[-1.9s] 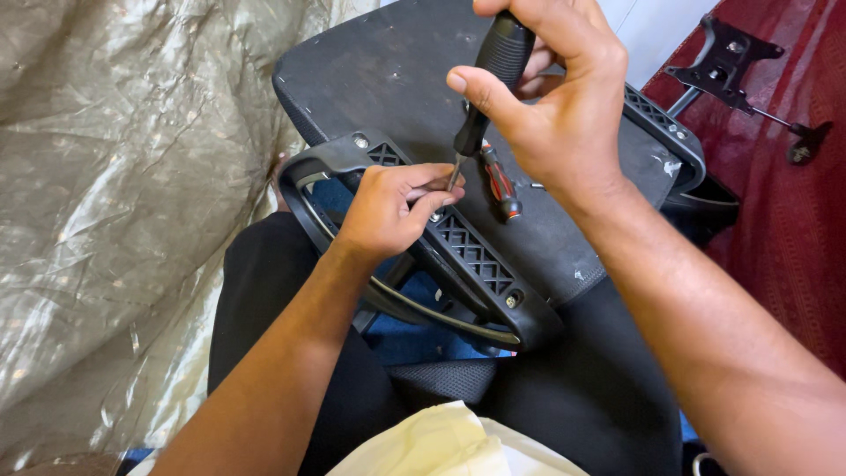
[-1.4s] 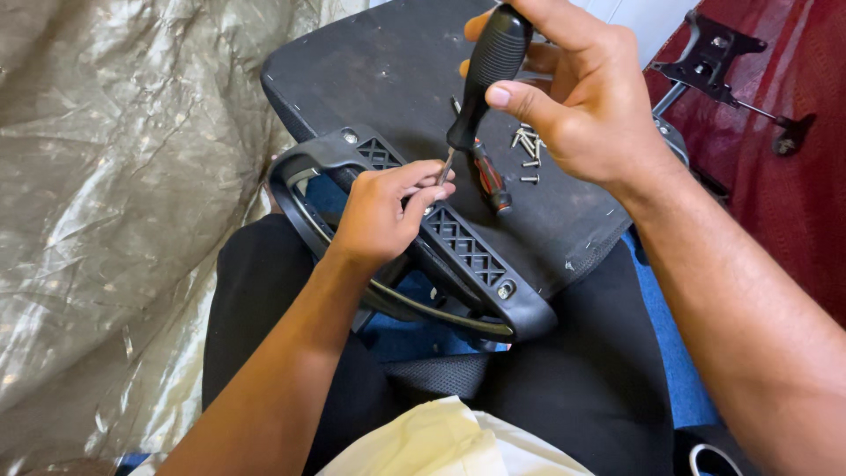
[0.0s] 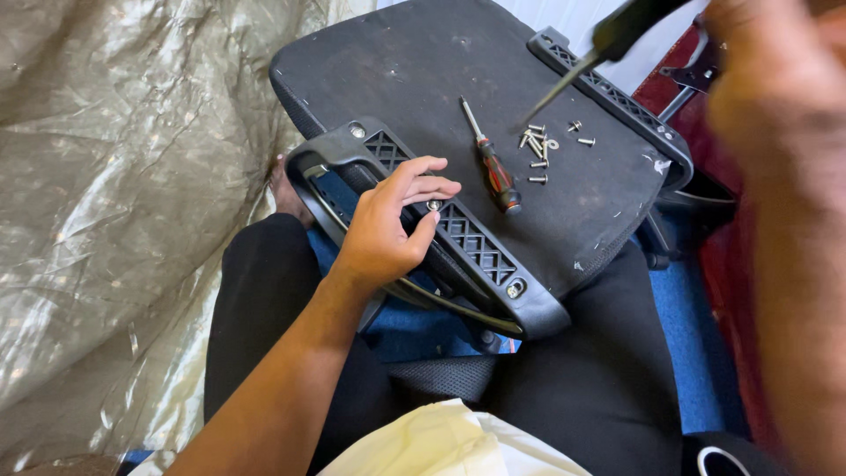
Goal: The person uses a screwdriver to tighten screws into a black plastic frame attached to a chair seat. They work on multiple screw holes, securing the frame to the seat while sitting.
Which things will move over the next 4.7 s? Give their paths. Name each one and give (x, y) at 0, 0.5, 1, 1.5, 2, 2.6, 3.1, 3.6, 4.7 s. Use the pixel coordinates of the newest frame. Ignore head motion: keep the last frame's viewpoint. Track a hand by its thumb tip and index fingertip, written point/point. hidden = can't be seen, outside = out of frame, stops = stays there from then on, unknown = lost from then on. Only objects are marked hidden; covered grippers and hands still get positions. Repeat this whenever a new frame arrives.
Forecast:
large black-handled screwdriver: (616, 34) (605, 31) (595, 28) (585, 25) (516, 86) (509, 102) (515, 110) (494, 104) (548, 122)
left hand: (433, 213)/(441, 161) (436, 222)/(448, 176) (439, 234)/(449, 189) (448, 249)/(455, 187) (463, 258)/(440, 150) (458, 259)/(438, 161) (463, 258)/(439, 174) (463, 262)/(445, 180) (460, 258)/(447, 178)
right hand: (578, 60)/outside (575, 63)/outside (586, 51)/outside (597, 42)/outside (533, 61)/outside (533, 70)/(570, 22) (537, 78)/(572, 31) (522, 67)/(555, 12) (576, 117)/(632, 63)

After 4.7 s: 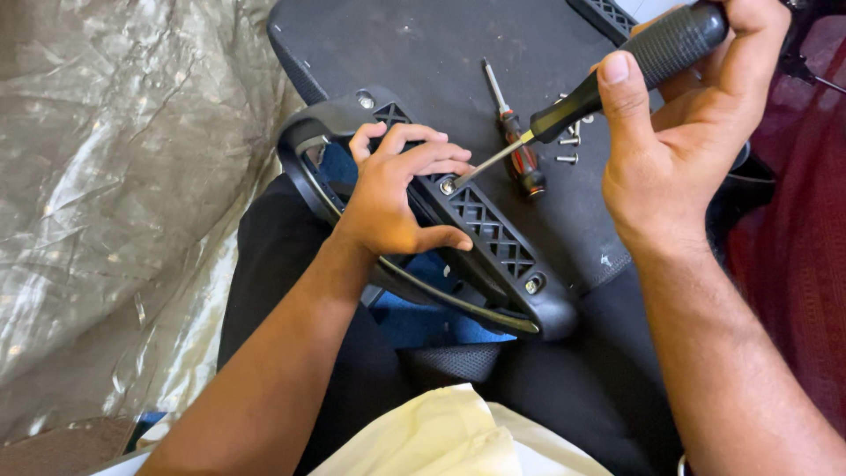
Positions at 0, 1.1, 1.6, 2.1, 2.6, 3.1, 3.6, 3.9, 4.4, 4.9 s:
large black-handled screwdriver: (584, 102) (538, 94) (510, 89) (511, 84) (511, 91) (540, 87) (535, 86) (538, 90) (538, 62) (538, 85)
left hand: (473, 250)/(463, 161) (471, 251)/(462, 161) (471, 253)/(462, 158) (474, 252)/(462, 159) (472, 252)/(463, 162) (474, 255)/(467, 163) (473, 253)/(464, 163) (474, 254)/(464, 161) (474, 254)/(472, 176) (471, 193)/(469, 172)
right hand: (619, 96)/(697, 32) (553, 82)/(613, 8) (543, 74)/(585, 17) (548, 11)/(546, 26) (543, 21)/outside (563, 37)/outside (573, 64)/outside (566, 56)/(624, 8) outside (527, 43)/outside

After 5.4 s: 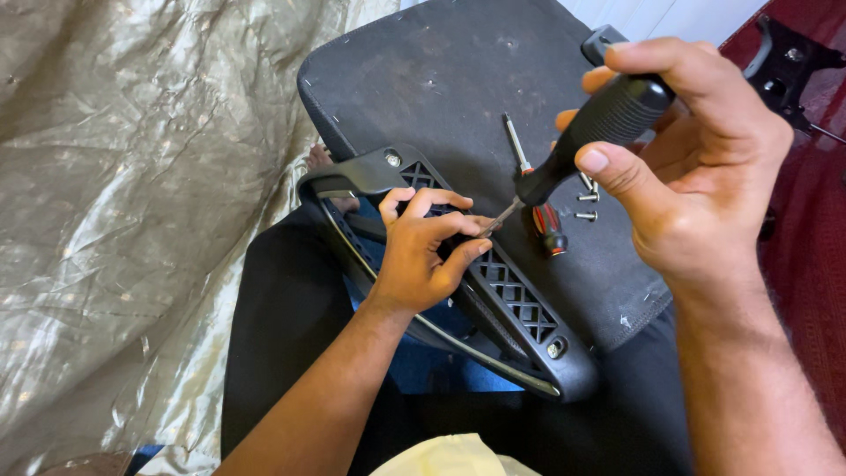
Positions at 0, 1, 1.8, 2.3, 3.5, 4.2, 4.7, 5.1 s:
large black-handled screwdriver: (566, 156) (571, 159) (581, 163) (585, 159) (582, 157) (573, 161) (585, 164) (581, 170)
left hand: (489, 246)/(484, 238) (479, 265)/(482, 207) (479, 260)/(484, 218) (470, 247)/(484, 216) (470, 245)/(481, 212) (474, 249)/(489, 239) (474, 246)/(484, 235) (472, 245)/(482, 235)
right hand: (566, 141)/(611, 69) (567, 150)/(632, 70) (590, 165)/(652, 77) (600, 156)/(663, 54) (564, 165)/(652, 85) (559, 166)/(635, 69) (645, 124)/(668, 56) (599, 139)/(660, 74)

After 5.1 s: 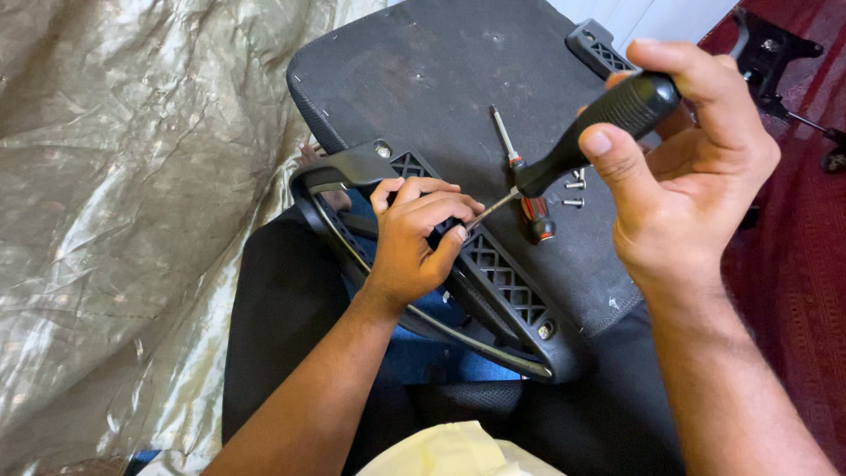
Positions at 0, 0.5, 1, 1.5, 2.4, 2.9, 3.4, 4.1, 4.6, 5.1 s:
large black-handled screwdriver: (566, 153) (570, 146) (567, 142) (574, 147) (557, 136) (573, 151) (567, 148) (562, 144) (555, 155) (557, 154)
right hand: (582, 122)/(640, 58) (597, 122)/(667, 26) (561, 136)/(631, 66) (606, 126)/(660, 49) (563, 120)/(616, 16) (578, 148)/(640, 79) (574, 150)/(633, 59) (576, 127)/(619, 41) (593, 127)/(621, 47) (554, 116)/(616, 77)

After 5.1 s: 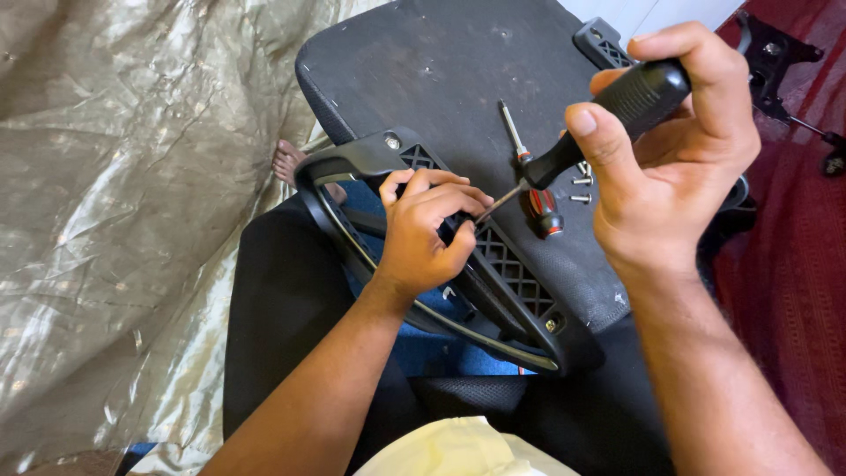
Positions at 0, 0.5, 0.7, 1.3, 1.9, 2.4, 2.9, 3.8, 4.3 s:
large black-handled screwdriver: (571, 148) (600, 115) (604, 92) (612, 94) (736, 203) (733, 260) (694, 292) (666, 294) (660, 292)
black plastic armrest frame: (476, 255) (476, 255) (476, 255) (483, 253) (483, 274) (469, 279) (451, 273) (423, 253) (421, 250)
black chair seat: (509, 132) (509, 132) (509, 132) (509, 132) (524, 152) (528, 173) (525, 165) (520, 160) (513, 155)
left hand: (467, 225)/(480, 217) (480, 227)/(490, 201) (499, 244)/(491, 188) (465, 303)/(497, 210) (458, 266)/(485, 237) (448, 258)/(495, 229) (430, 257)/(474, 234) (385, 244)/(456, 167) (405, 173)/(324, 147)
right hand: (569, 109)/(634, 71) (631, 75)/(697, 8) (647, 48)/outside (666, 49)/(684, 29) (813, 174)/outside (811, 182)/(827, 195) (674, 228)/(675, 237) (644, 235)/(654, 242) (651, 229)/(639, 244)

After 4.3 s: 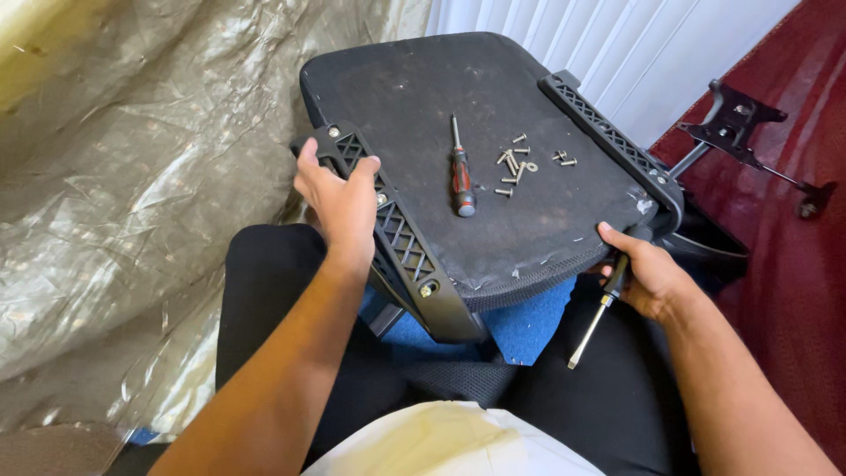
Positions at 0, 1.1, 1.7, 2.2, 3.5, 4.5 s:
black plastic armrest frame: (383, 230) (342, 249) (329, 227) (327, 213) (311, 194) (311, 194)
left hand: (372, 166)/(311, 146) (350, 213)/(337, 193) (322, 188)/(318, 185) (306, 170)/(300, 148) (376, 186)/(363, 165) (372, 193)/(362, 178)
right hand: (600, 228)/(594, 244) (607, 231)/(612, 244) (603, 230)/(607, 245) (600, 227)/(605, 240) (597, 250)/(588, 258) (606, 252)/(595, 267)

